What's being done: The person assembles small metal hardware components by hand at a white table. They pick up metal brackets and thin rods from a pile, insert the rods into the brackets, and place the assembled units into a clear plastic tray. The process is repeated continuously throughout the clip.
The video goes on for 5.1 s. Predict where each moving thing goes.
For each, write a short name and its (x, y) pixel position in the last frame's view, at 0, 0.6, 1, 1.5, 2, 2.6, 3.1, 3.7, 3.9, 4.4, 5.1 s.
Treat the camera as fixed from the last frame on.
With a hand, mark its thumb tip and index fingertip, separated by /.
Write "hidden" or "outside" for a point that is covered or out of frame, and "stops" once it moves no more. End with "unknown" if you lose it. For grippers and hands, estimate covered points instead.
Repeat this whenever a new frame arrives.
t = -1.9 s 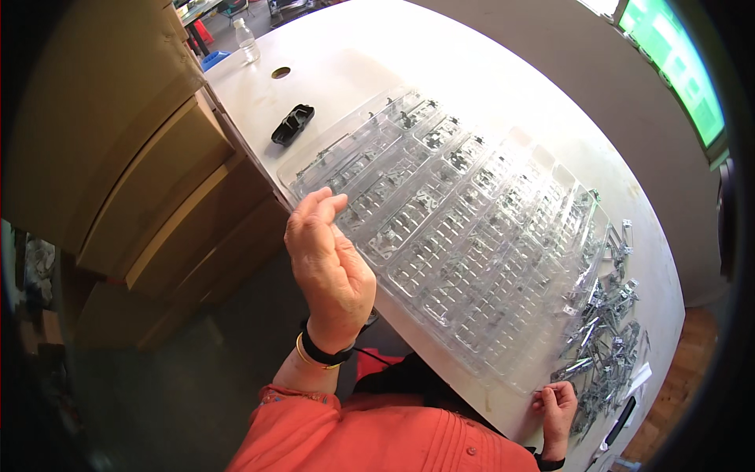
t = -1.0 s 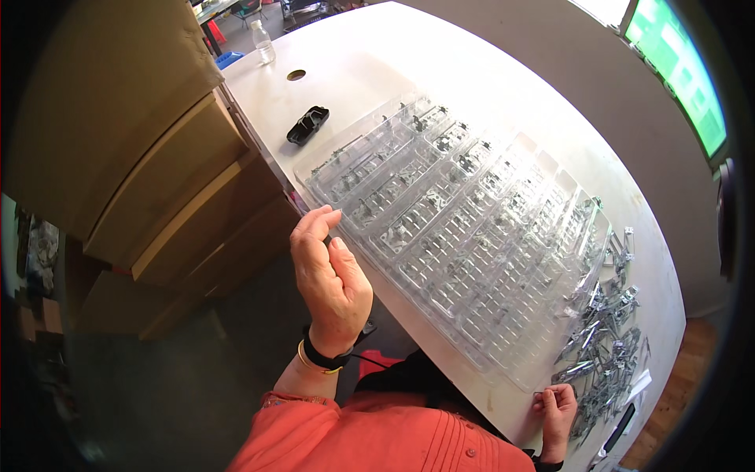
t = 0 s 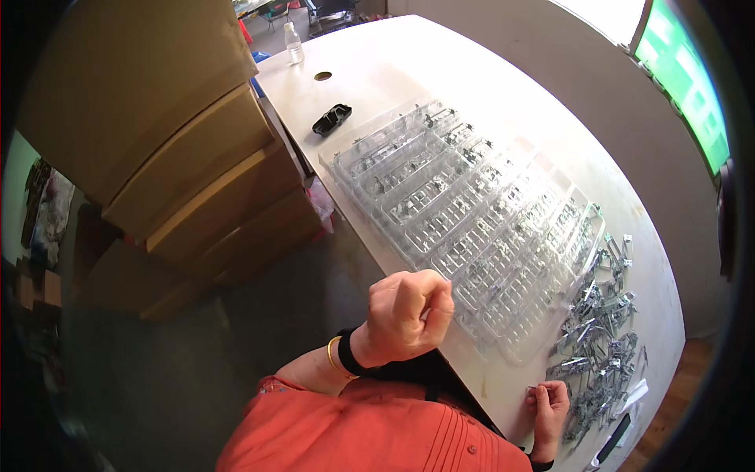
small metal pin: (532, 387) (534, 387) (535, 386) (536, 386) (520, 402) (569, 435) (593, 434) (603, 428) (603, 423) (594, 403) (611, 401)
left hand: (452, 284)/(439, 286) (522, 367)/(470, 407) (540, 448)/outside outside (519, 432)/(492, 443) (524, 403)/(524, 401) (510, 400)/(513, 397) (511, 401)/(513, 398) (511, 401)/(513, 398) (508, 402)/(511, 400) (504, 404)/(511, 403)
right hand: (541, 386)/(542, 387) (544, 386)/(544, 386) (546, 383)/(546, 383) (543, 386)/(544, 384) (527, 401)/(527, 401) (571, 433)/(573, 435) (595, 435)/(597, 438) (607, 427)/(609, 429) (605, 422)/(607, 424) (591, 407)/(597, 409) (609, 405)/(615, 409)

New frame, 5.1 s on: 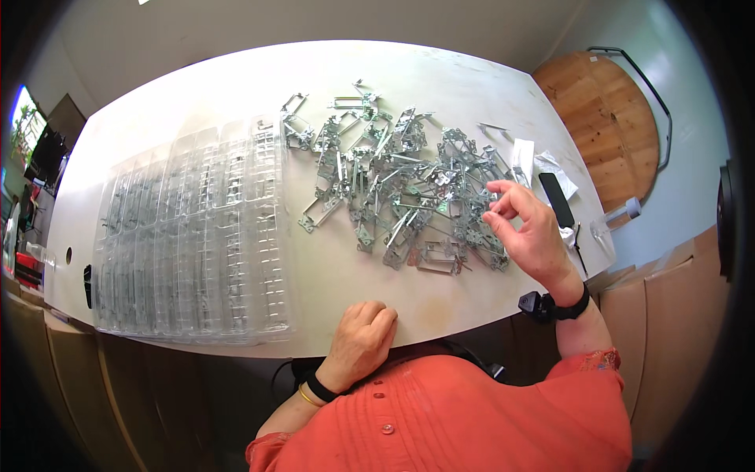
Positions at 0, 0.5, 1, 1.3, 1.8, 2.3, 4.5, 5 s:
small metal pin: (487, 211) (464, 188) hidden hidden hidden hidden hidden hidden
metal bracket: hidden (442, 185) (431, 187) (430, 189) (447, 183) (445, 196) (474, 213) (474, 213)
metal bracket: hidden hidden hidden hidden hidden hidden (371, 281) (390, 280)
left hand: (392, 322)/(393, 318) (392, 323)/(394, 319) (392, 325)/(394, 319) (391, 324)/(394, 318) (389, 321)/(392, 318) (388, 321)/(392, 316) (381, 278)/(360, 246) (381, 282)/(362, 250)
right hand: (489, 217)/(501, 212) (464, 193)/(476, 191) (453, 192)/(459, 188) (451, 193)/(458, 190) (461, 199)/(473, 199) (462, 210)/(472, 211) (482, 227)/(490, 227) (483, 231)/(492, 230)

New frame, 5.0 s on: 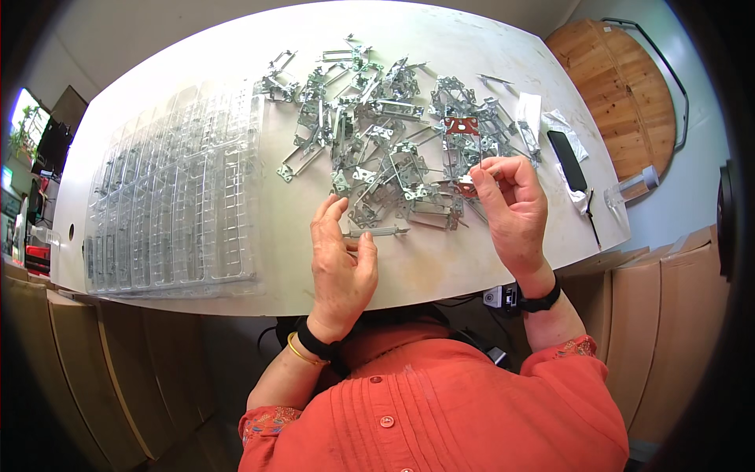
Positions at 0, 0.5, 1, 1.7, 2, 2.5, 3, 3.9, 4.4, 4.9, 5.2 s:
small metal pin: hidden hidden hidden hidden hidden hidden hidden hidden (508, 210) (479, 224) (453, 219)
metal bracket: (465, 155) (450, 172) (429, 192) (430, 201) (432, 200) (451, 180) (468, 173) (491, 199) (491, 199) hidden hidden
metal bracket: (373, 232) (381, 229) (399, 231) (408, 238) (408, 238) (388, 234) (370, 228) (373, 216) hidden hidden hidden
metal bracket: hidden hidden hidden hidden hidden hidden (382, 252) (382, 252) (374, 251) (385, 229) (378, 212)
metal bracket: hidden hidden hidden hidden hidden hidden hidden hidden hidden (474, 202) (455, 196)
left hand: (363, 235)/(342, 199) (381, 240)/(373, 207) (401, 236)/(406, 217) (401, 240)/(406, 230) (400, 242)/(407, 230) (374, 238)/(374, 218) (361, 229)/(353, 206) (364, 235)/(354, 203) (356, 258)/(336, 223) (382, 257)/(368, 222) (379, 251)/(367, 221)
right hand: (475, 176)/(486, 175) (465, 197)/(478, 192) (447, 218)/(459, 209) (448, 208)/(459, 207) (449, 208)/(459, 208) (464, 187)/(472, 191) (477, 175)/(484, 182) (520, 189)/(526, 192) (515, 205)/(517, 211) (484, 218)/(489, 222) (458, 213)/(464, 217)

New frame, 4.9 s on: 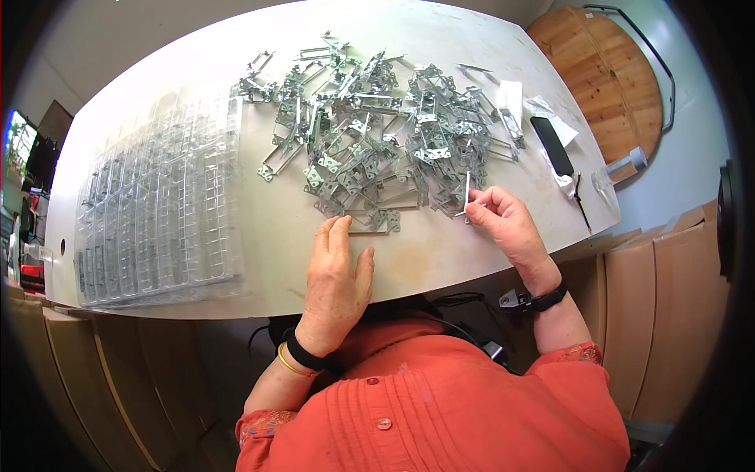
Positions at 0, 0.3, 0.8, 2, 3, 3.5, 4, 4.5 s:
small metal pin: (464, 212) (437, 208) (440, 210) (444, 146) (452, 135) (455, 139) (445, 155) (436, 173)
metal bracket: (367, 222) (359, 206) (353, 202) stops
metal bracket: (458, 191) (438, 186) (426, 188) (438, 187) (444, 176) (442, 195) (423, 223) (423, 217)
left hand: (366, 251)/(350, 216) (363, 245)/(349, 215) (364, 252)/(352, 221) (370, 259)/(362, 234) (413, 209)/(405, 202) (406, 227)/(402, 230) (380, 245)/(378, 246) (378, 235)/(376, 237)
right hand: (468, 207)/(473, 211) (441, 202)/(447, 206) (442, 204)/(448, 206) (451, 135)/(449, 134) (451, 133)/(450, 131) (455, 139)/(452, 135) (443, 154)/(442, 151) (434, 175)/(431, 169)

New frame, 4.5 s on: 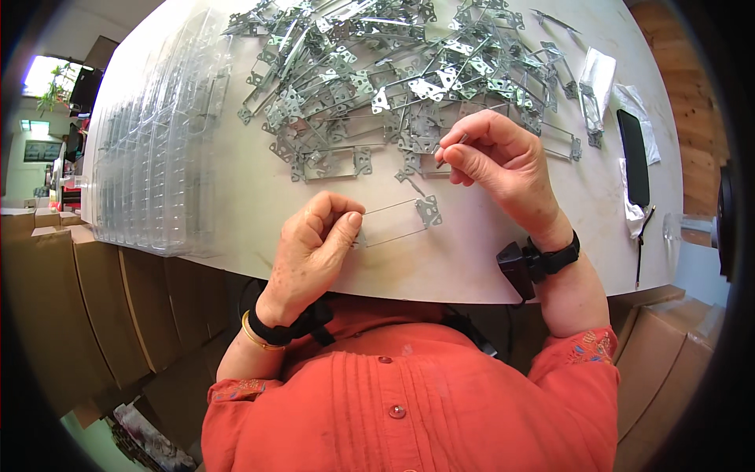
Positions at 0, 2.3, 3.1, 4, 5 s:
small metal pin: (451, 152) (424, 183) (426, 184) (419, 192) (418, 192)
metal bracket: (394, 223) (381, 217) (370, 208) stops
left hand: (358, 215)/(360, 215) (347, 206)/(350, 203) (335, 201)/(339, 195) unknown
right hand: (448, 155)/(444, 146) (428, 183)/(428, 177) (432, 184)/(429, 176) (424, 195)/(427, 186) (427, 191)/(430, 183)

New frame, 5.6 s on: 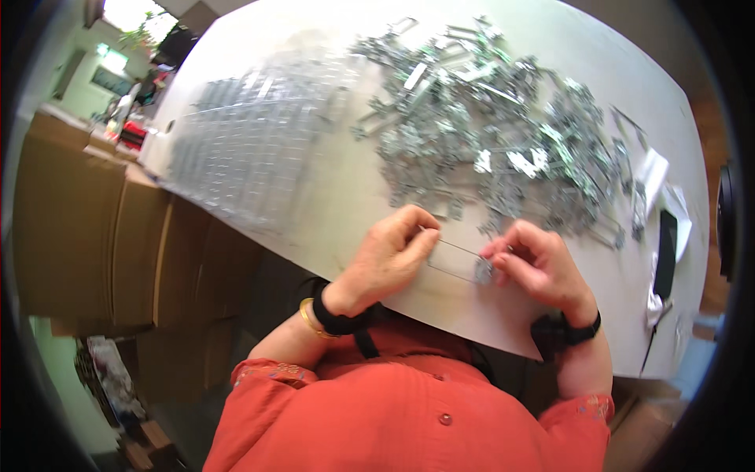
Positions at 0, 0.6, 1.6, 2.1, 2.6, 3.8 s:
small metal pin: (491, 260) (486, 273) (482, 278) (483, 279) (500, 256) (486, 245)
metal bracket: (454, 258) (458, 256) (463, 254) (462, 241) (469, 250) (464, 263)
left hand: (433, 234)/(434, 231) (449, 228)/(438, 217) (474, 252)/(446, 232) (460, 255)/(446, 222) (460, 267)/(462, 237) (453, 279)/(463, 248)
right hand: (498, 258)/(496, 255) (495, 269)/(497, 264) (491, 275)/(493, 270) (489, 276)/(491, 269) (506, 244)/(508, 240) (494, 248)/(492, 238)

